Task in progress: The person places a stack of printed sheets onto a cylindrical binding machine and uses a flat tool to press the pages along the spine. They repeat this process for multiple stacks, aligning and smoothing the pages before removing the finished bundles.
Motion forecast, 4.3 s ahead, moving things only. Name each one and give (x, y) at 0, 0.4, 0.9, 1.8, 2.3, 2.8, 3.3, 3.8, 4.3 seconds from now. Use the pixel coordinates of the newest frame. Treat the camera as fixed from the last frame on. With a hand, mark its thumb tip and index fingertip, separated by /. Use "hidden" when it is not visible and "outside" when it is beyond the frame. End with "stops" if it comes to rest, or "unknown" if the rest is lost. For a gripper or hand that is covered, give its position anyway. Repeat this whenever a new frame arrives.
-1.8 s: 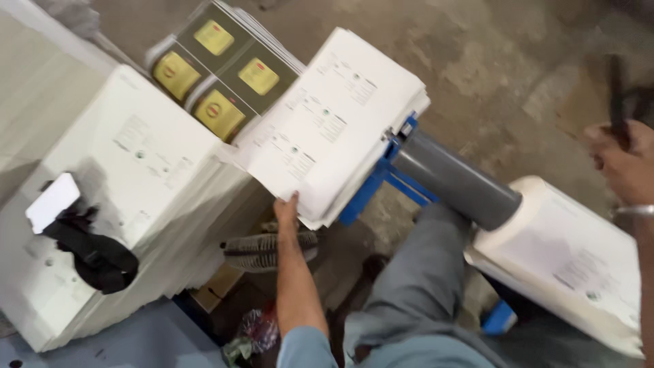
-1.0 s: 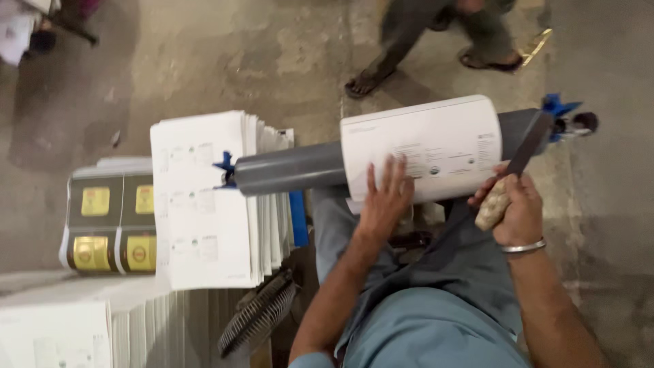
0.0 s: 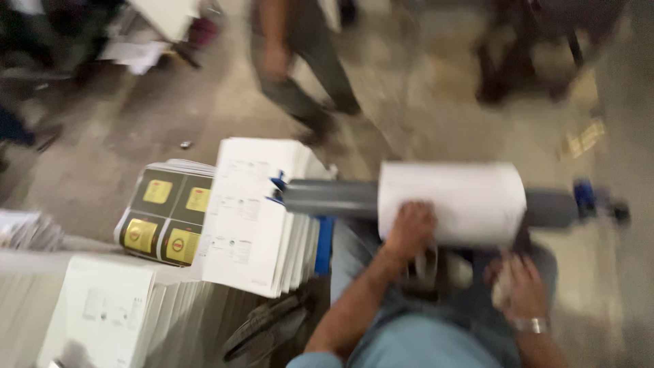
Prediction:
flat dark blade with wrapped handle: (514, 261) (498, 270) (501, 272) (478, 241) (504, 260) (424, 240) (467, 240) (511, 254) (527, 254)
roll of white printed sheets: (451, 202) (456, 213) (457, 212) (457, 215) (456, 225) (458, 218) (457, 212) (456, 211) (455, 223)
left hand: (429, 231)/(432, 216) (436, 256)/(449, 202) (430, 252)/(446, 217) (434, 225)/(439, 198) (436, 188)/(437, 185) (442, 197)/(435, 196) (440, 217)/(431, 205) (441, 237)/(439, 200) (437, 194)/(436, 193)
right hand: (499, 282)/(498, 269) (498, 280)/(487, 276) (504, 277)/(490, 264) (488, 252)/(482, 234) (515, 283)/(515, 262) (441, 258)/(433, 232) (475, 252)/(469, 231) (514, 264)/(513, 246) (530, 280)/(536, 260)

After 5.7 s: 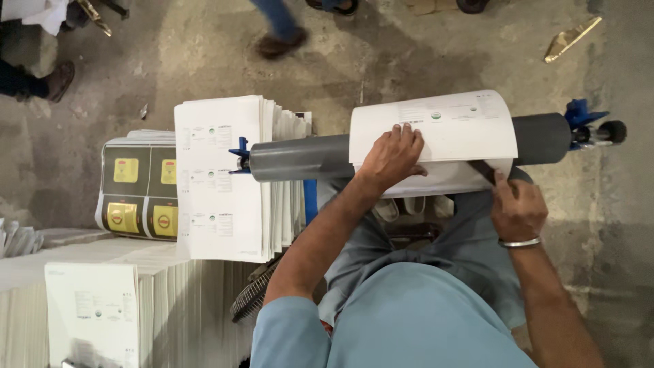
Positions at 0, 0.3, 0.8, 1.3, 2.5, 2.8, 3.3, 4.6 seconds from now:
flat dark blade with wrapped handle: (492, 177) (497, 168) (419, 179) (418, 176) (434, 173) (389, 178) (496, 164) (404, 168)
left hand: (424, 174)/(414, 132) (411, 134)/(410, 125) (413, 122)/(407, 120) (415, 142)/(409, 130) (405, 118)/(405, 118) (410, 130)/(410, 126) (421, 160)/(407, 135) (407, 131)/(409, 130)
right hand: (493, 185)/(495, 168) (502, 185)/(506, 169) (435, 194)/(428, 175) (434, 184)/(425, 165) (449, 188)/(448, 172) (396, 186)/(390, 171) (504, 175)/(505, 164) (418, 178)/(408, 159)

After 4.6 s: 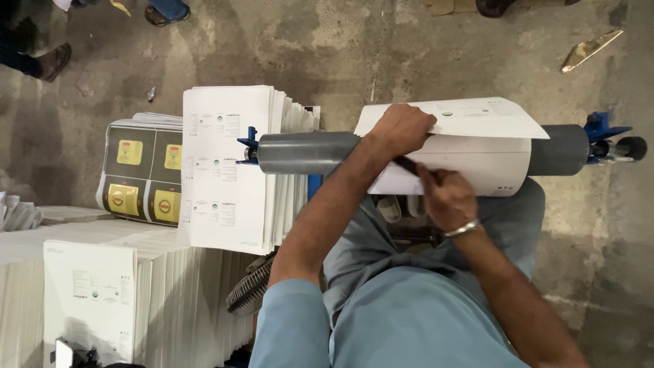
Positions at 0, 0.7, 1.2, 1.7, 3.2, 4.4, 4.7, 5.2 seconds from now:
flat dark blade with wrapped handle: (416, 169) (520, 159) (440, 180) (417, 167) (398, 178) (461, 176) (404, 181) (485, 183)
left hand: (421, 131)/(423, 130) (422, 119)/(421, 119) (425, 127)/(421, 126) (420, 130)/(422, 128) (420, 137)/(421, 133) (421, 122)/(420, 122) (425, 134)/(424, 130) (425, 150)/(420, 137)
right hand: (429, 180)/(421, 159) (530, 184)/(535, 170) (455, 197)/(454, 179) (427, 178)/(420, 161) (410, 188)/(403, 170) (474, 192)/(476, 180) (416, 191)/(409, 174) (488, 190)/(494, 186)

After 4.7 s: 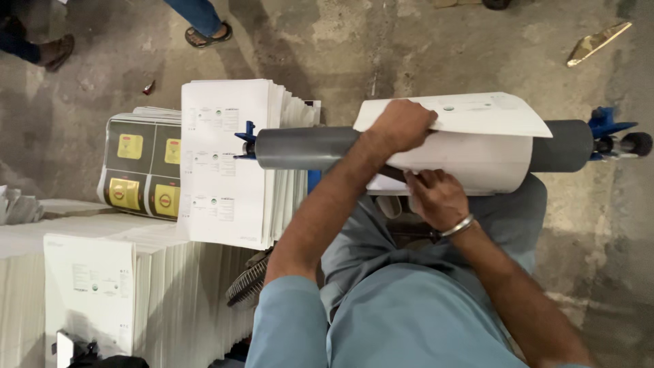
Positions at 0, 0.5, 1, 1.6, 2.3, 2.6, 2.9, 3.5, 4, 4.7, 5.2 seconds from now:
flat dark blade with wrapped handle: (403, 177) (485, 179) (514, 170) (407, 176) (526, 166) (516, 163) (454, 179) (434, 173) (521, 171) (416, 179) (441, 167)
left hand: (424, 129)/(424, 125) (424, 146)/(420, 132) (421, 121)/(421, 116) (426, 127)/(424, 124) (432, 154)/(425, 124) (420, 117)/(420, 116) (422, 121)/(419, 122) (419, 136)/(422, 133) (424, 139)/(425, 120) (433, 126)/(428, 123) (425, 125)/(424, 124)
right hand: (415, 187)/(408, 170) (488, 187)/(494, 182) (523, 193)/(531, 182) (421, 183)/(418, 173) (532, 183)/(541, 173) (527, 189)/(536, 177) (469, 197)/(471, 182) (447, 184)/(444, 168) (525, 187)/(534, 176) (432, 196)/(426, 175) (454, 179)/(451, 161)

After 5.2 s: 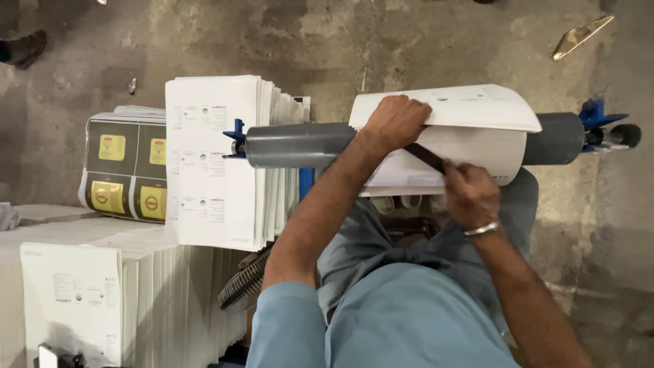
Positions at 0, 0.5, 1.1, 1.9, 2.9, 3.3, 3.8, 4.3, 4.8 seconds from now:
flat dark blade with wrapped handle: (436, 163) (518, 157) (465, 171) (464, 163) (459, 175) (399, 174) (414, 168) (471, 164) (444, 169)
left hand: (420, 121)/(418, 119) (426, 140)/(419, 111) (415, 108)/(412, 109) (419, 130)/(413, 123) (415, 118)/(410, 117) (418, 121)/(411, 118) (416, 123)/(414, 120) (418, 138)/(413, 124) (417, 136)/(416, 122)
right hand: (449, 175)/(447, 156) (521, 170)/(531, 159) (476, 187)/(483, 175) (475, 172)/(476, 163) (473, 191)/(481, 180) (414, 185)/(407, 171) (425, 179)/(419, 160) (478, 183)/(483, 171) (454, 182)/(458, 169)

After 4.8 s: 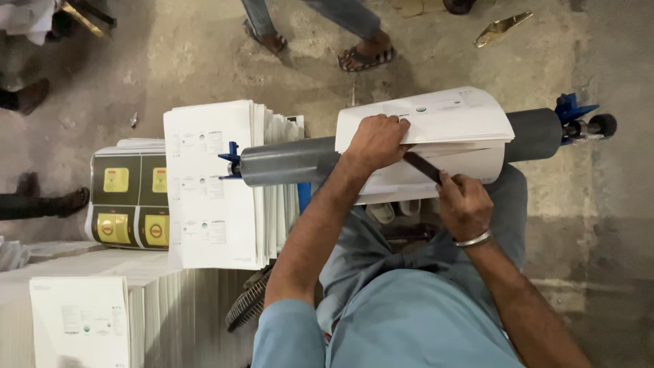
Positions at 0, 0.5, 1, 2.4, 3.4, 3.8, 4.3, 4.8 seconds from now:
flat dark blade with wrapped handle: (432, 173) (476, 165) (421, 185) (469, 167) (463, 169) (502, 159) (423, 179) (416, 169)
left hand: (403, 144)/(401, 130) (400, 137)/(400, 123) (409, 127)/(400, 124) (402, 117)/(398, 115) (414, 162)/(397, 133) (404, 142)/(400, 125) (401, 128)/(397, 124) (403, 136)/(400, 128)
right hand: (443, 185)/(445, 172) (481, 182)/(488, 166) (442, 200)/(438, 183) (478, 182)/(483, 168) (469, 180)/(476, 170) (507, 175)/(515, 164) (440, 194)/(440, 179) (429, 175)/(427, 169)

